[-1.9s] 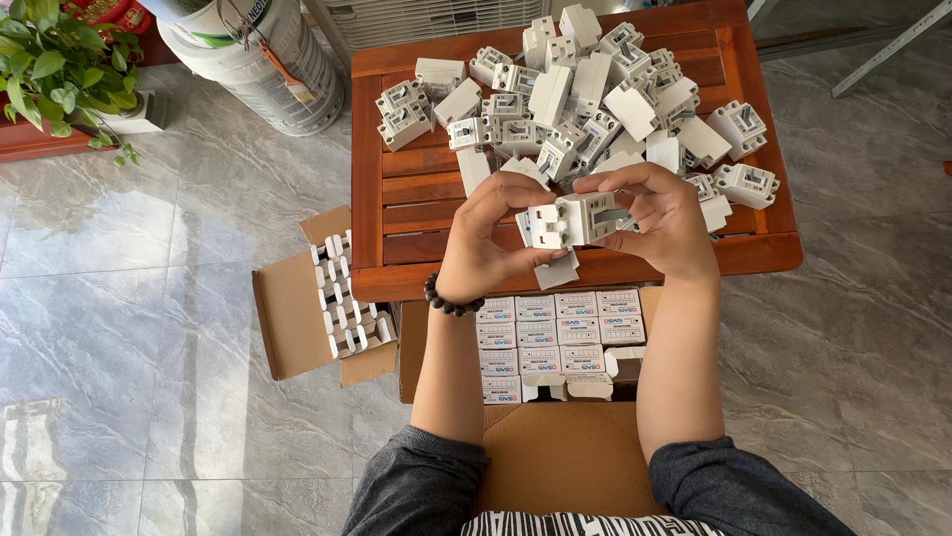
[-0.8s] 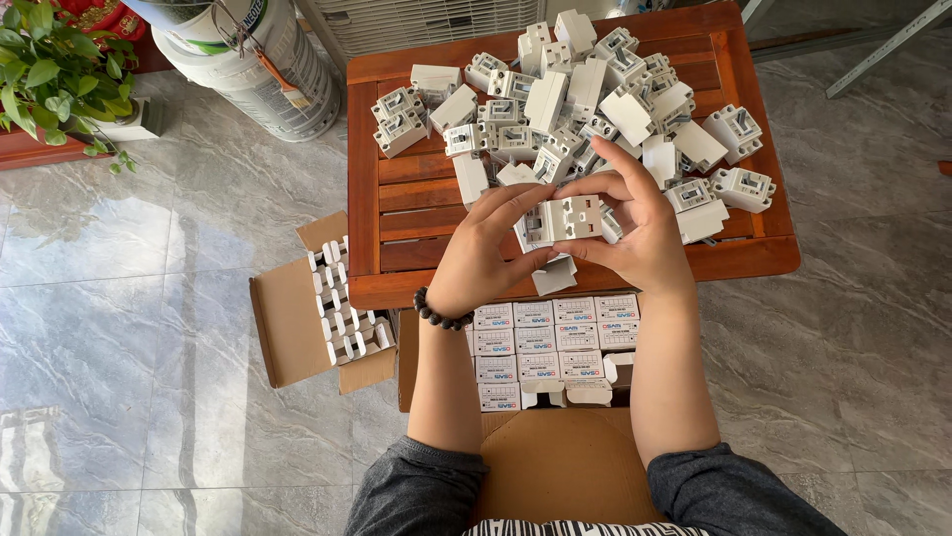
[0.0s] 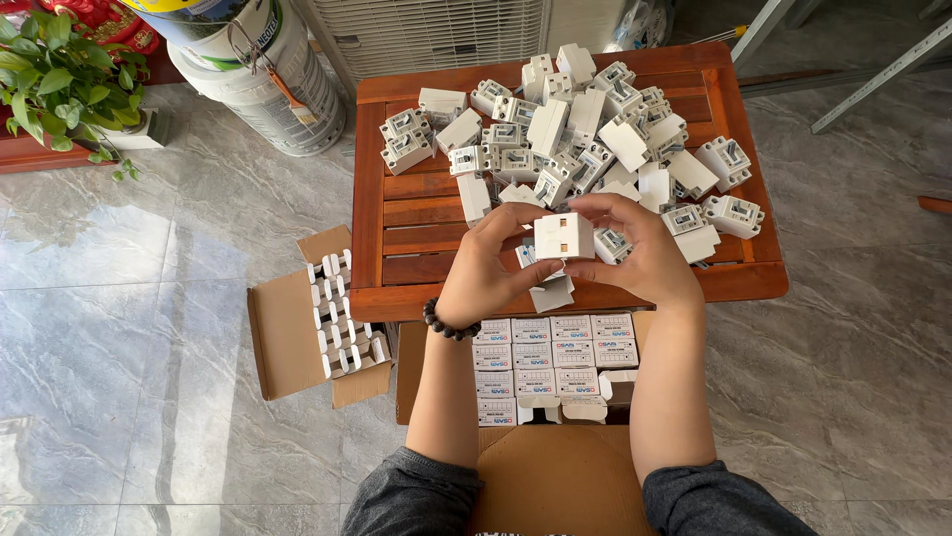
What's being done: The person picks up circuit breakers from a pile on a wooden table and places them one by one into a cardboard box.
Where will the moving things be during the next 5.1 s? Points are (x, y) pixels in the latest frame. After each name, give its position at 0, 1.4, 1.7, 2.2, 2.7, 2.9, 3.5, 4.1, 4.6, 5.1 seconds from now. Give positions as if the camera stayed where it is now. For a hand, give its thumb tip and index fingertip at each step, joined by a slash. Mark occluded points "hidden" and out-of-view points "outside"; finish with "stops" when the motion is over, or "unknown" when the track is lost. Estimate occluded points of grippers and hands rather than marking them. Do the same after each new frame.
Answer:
white circuit breaker: (562, 237) (572, 230) (559, 225) (559, 245) (589, 223) (589, 224) (580, 241) (549, 232) (547, 232) (574, 226)
left hand: (558, 265)/(549, 219) (538, 250)/(527, 197) (521, 228)/(527, 208) (511, 212)/(535, 234) (548, 255)/(546, 207) (552, 259)/(547, 216) (541, 267)/(538, 217) (530, 262)/(517, 212) (533, 261)/(520, 212) (553, 240)/(548, 205)
right hand: (565, 276)/(570, 204) (603, 251)/(621, 185) (591, 256)/(602, 187) (586, 268)/(591, 212) (632, 248)/(622, 199) (639, 238)/(621, 205) (608, 265)/(614, 212) (567, 280)/(574, 236) (580, 281)/(577, 270) (565, 261)/(561, 263)

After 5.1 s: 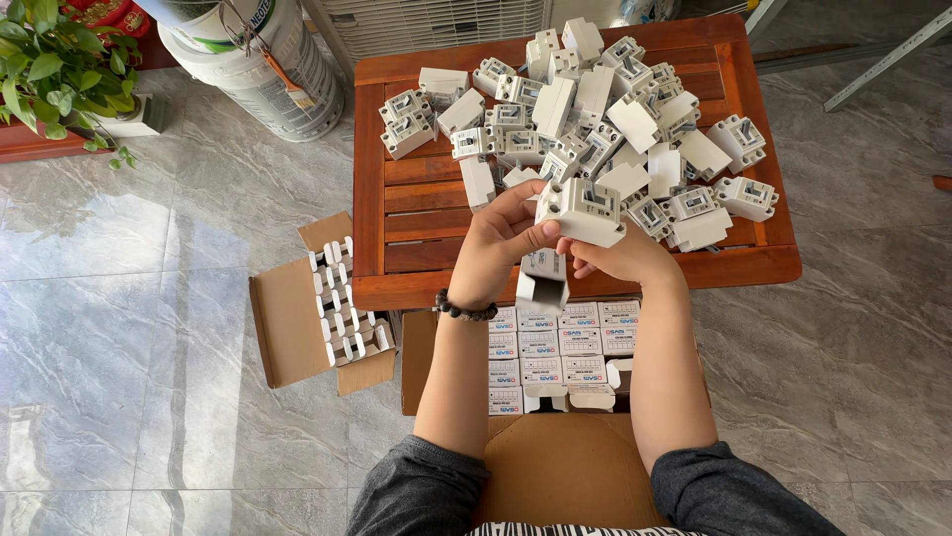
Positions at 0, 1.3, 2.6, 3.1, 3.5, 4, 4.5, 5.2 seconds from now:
white circuit breaker: (580, 211) (561, 188) (528, 204) (530, 214) (530, 214) (530, 214) (530, 214) hidden
small white printed box: (543, 278) (533, 240) (541, 227) (539, 226) (537, 220) (541, 212) stops
small clear bag of screws: hidden hidden hidden hidden hidden hidden (593, 179) (571, 214)
left hand: (558, 227)/(552, 190) (529, 202)/(528, 169) (524, 217)/(514, 185) (526, 225)/(527, 214) (517, 207)/(521, 205) (485, 185)/(494, 190) (502, 188)/(510, 185) (552, 209)/(550, 209)
right hand: (570, 248)/(566, 250) (545, 206)/(543, 186) (547, 229)/(545, 190) (548, 225)/(547, 194) (555, 230)/(553, 207) (578, 192)/(589, 165) (601, 171)/(603, 168) (555, 229)/(562, 195)

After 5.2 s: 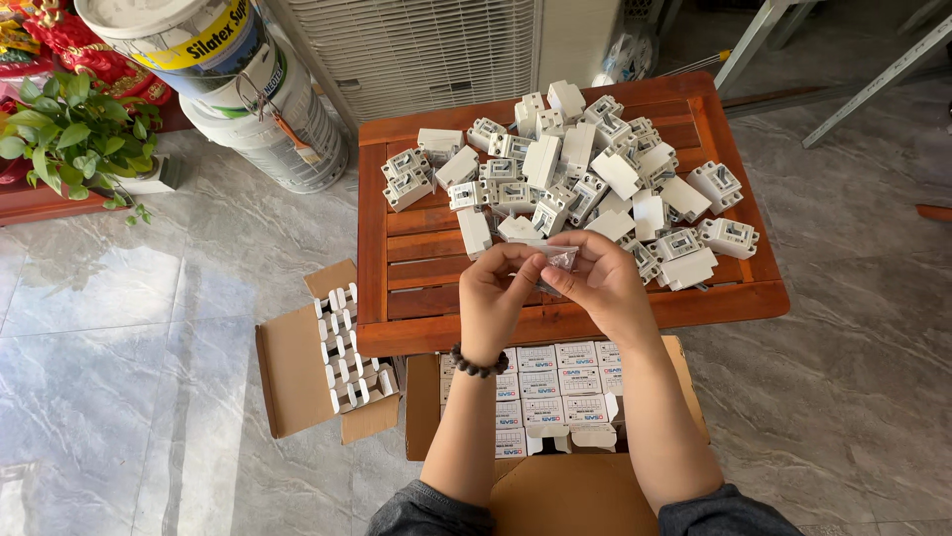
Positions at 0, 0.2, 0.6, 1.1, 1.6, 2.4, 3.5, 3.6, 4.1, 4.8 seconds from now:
small clear bag of screws: (556, 261) (549, 258) (579, 264) (573, 259) (569, 250) (562, 250) (547, 256) (544, 255) (548, 258) (548, 268)
left hand: (539, 257)/(537, 256) (542, 260)/(534, 234) (580, 301)/(586, 274) (569, 278)/(571, 266) (552, 256)/(550, 261) (549, 270)/(558, 255) (536, 260)/(528, 245) (534, 256)/(523, 242) (541, 262)/(549, 266) (541, 265)/(536, 257)
right hand: (542, 275)/(547, 243) (556, 253)/(556, 247) (583, 250)/(585, 249) (579, 246)/(578, 243) (588, 239)/(576, 235) (569, 255)/(568, 245) (557, 257)/(552, 254) (556, 259)/(551, 255) (555, 268)/(557, 257) (561, 263)/(554, 258)

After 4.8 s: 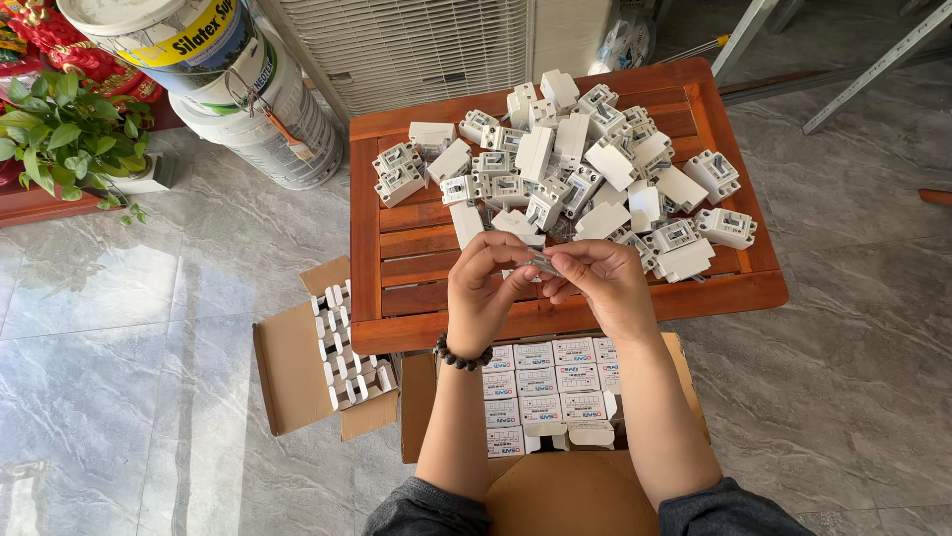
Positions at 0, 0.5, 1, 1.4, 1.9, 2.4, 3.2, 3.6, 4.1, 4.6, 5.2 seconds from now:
small white printed box: hidden (523, 264) (535, 256) (532, 252) (521, 260) (525, 257) (522, 260) (521, 258) (523, 258) (521, 262) (582, 326)
small clear bag of screws: (541, 264) (526, 237) hidden hidden hidden hidden hidden hidden hidden hidden hidden
left hand: (534, 261)/(529, 252) (508, 239)/(501, 238) (523, 253)/(532, 251) (528, 270)/(532, 260) (473, 246)/(476, 228) (507, 248)/(508, 218) (504, 265)/(514, 247) (504, 265)/(513, 251) (508, 273)/(515, 255) (521, 277)/(525, 233) (581, 336)/(576, 278)
right hand: (555, 258)/(548, 252) (536, 247)/(540, 241) (554, 253)/(547, 240) (548, 258)/(543, 237) (563, 244)/(557, 232) (543, 245)/(532, 224) (540, 268)/(534, 253) (541, 267)/(536, 254) (541, 268)/(538, 258) (538, 269)/(536, 260) (630, 393)/(632, 355)

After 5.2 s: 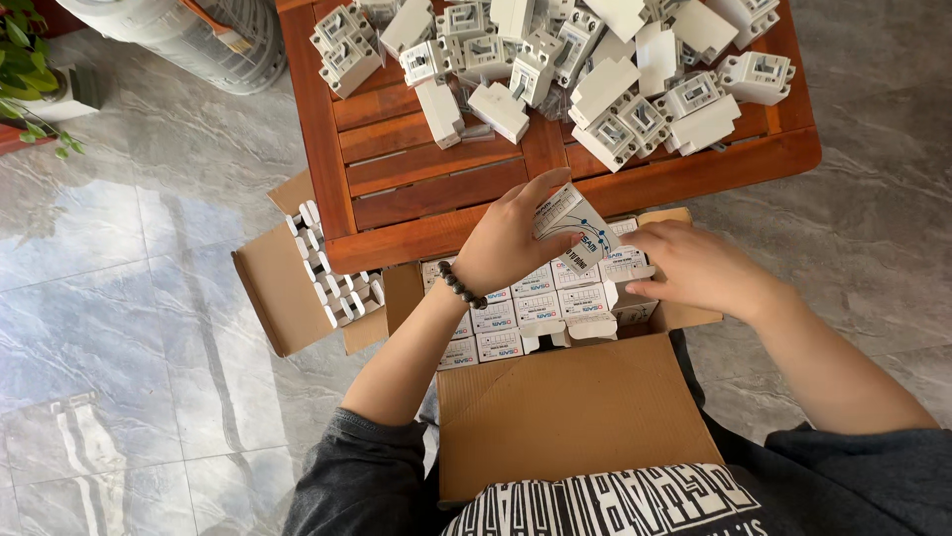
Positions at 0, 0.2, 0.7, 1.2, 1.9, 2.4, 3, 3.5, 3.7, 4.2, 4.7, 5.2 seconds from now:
small white printed box: (574, 226) (597, 229) (631, 280) (631, 271) (624, 299) (624, 299) (624, 299) (624, 299) (624, 299) hidden hidden hidden
small white printed box: (632, 302) (632, 310) (641, 329) (688, 315) (628, 184) (511, 145) stops
white circuit breaker: (428, 60) (428, 60) (428, 60) (428, 60) (428, 60) (428, 60) (424, 67) (400, 26) outside (502, 116) (537, 145) (536, 157)
left hand: (574, 236)/(566, 168) (589, 248)/(585, 181) (629, 278)/(634, 248) (634, 283)/(639, 250) (597, 287)/(590, 270) (513, 185)/(494, 146) (417, 95)/(398, 47) (416, 45)/(383, 8) (435, 40)/outside (531, 145)/(478, 83) (550, 172)/(522, 96) (516, 134)/(523, 121)
right hand: (630, 290)/(632, 249) (635, 317)/(635, 298) (665, 328)/(665, 333) (697, 276)/(690, 279) (655, 139)/(644, 136) (534, 118)/(524, 109) (561, 143)/(566, 93) (546, 45)/outside (545, 31)/outside (536, 171)/(515, 46) (538, 195)/(551, 113) (531, 200)/(547, 127)

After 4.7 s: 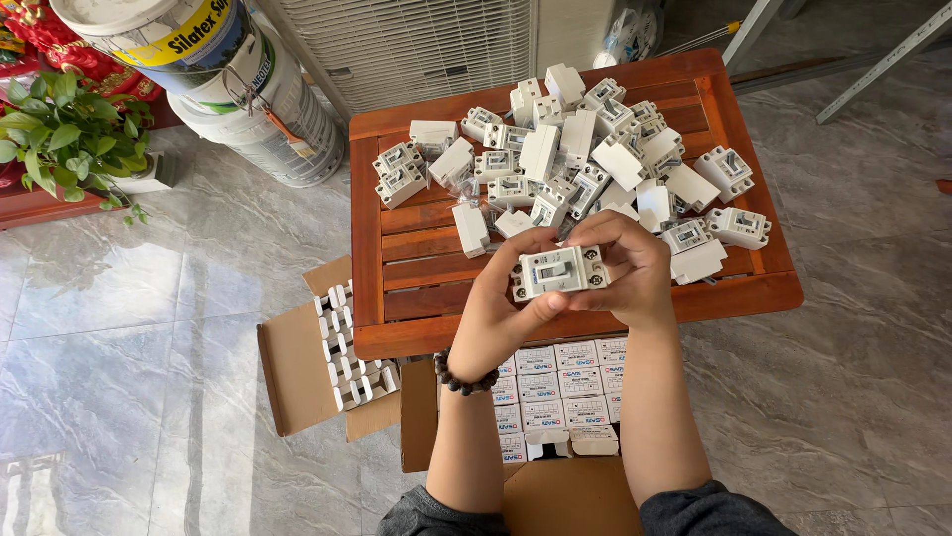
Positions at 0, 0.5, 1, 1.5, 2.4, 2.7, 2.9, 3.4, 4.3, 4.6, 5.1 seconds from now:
white circuit breaker: (559, 271) (558, 280) (566, 267) (583, 269) (577, 278) (575, 284) (568, 288) (559, 296) (526, 296) (538, 303) (543, 302)
left hand: (569, 293)/(550, 231) (544, 261)/(548, 249) (522, 251)/(552, 242) (572, 303)/(527, 217) (552, 305)/(527, 250) (555, 319)/(529, 262) (546, 329)/(521, 268) (547, 341)/(520, 273) (564, 324)/(503, 289) (567, 331)/(514, 290) (574, 324)/(554, 292)
right hand: (557, 309)/(571, 244) (551, 311)/(567, 255) (560, 293)/(580, 242) (588, 295)/(615, 240) (598, 311)/(620, 243) (611, 327)/(622, 254) (614, 322)/(613, 259) (588, 321)/(606, 251) (563, 291)/(571, 235) (565, 310)/(563, 256) (571, 306)/(571, 269)

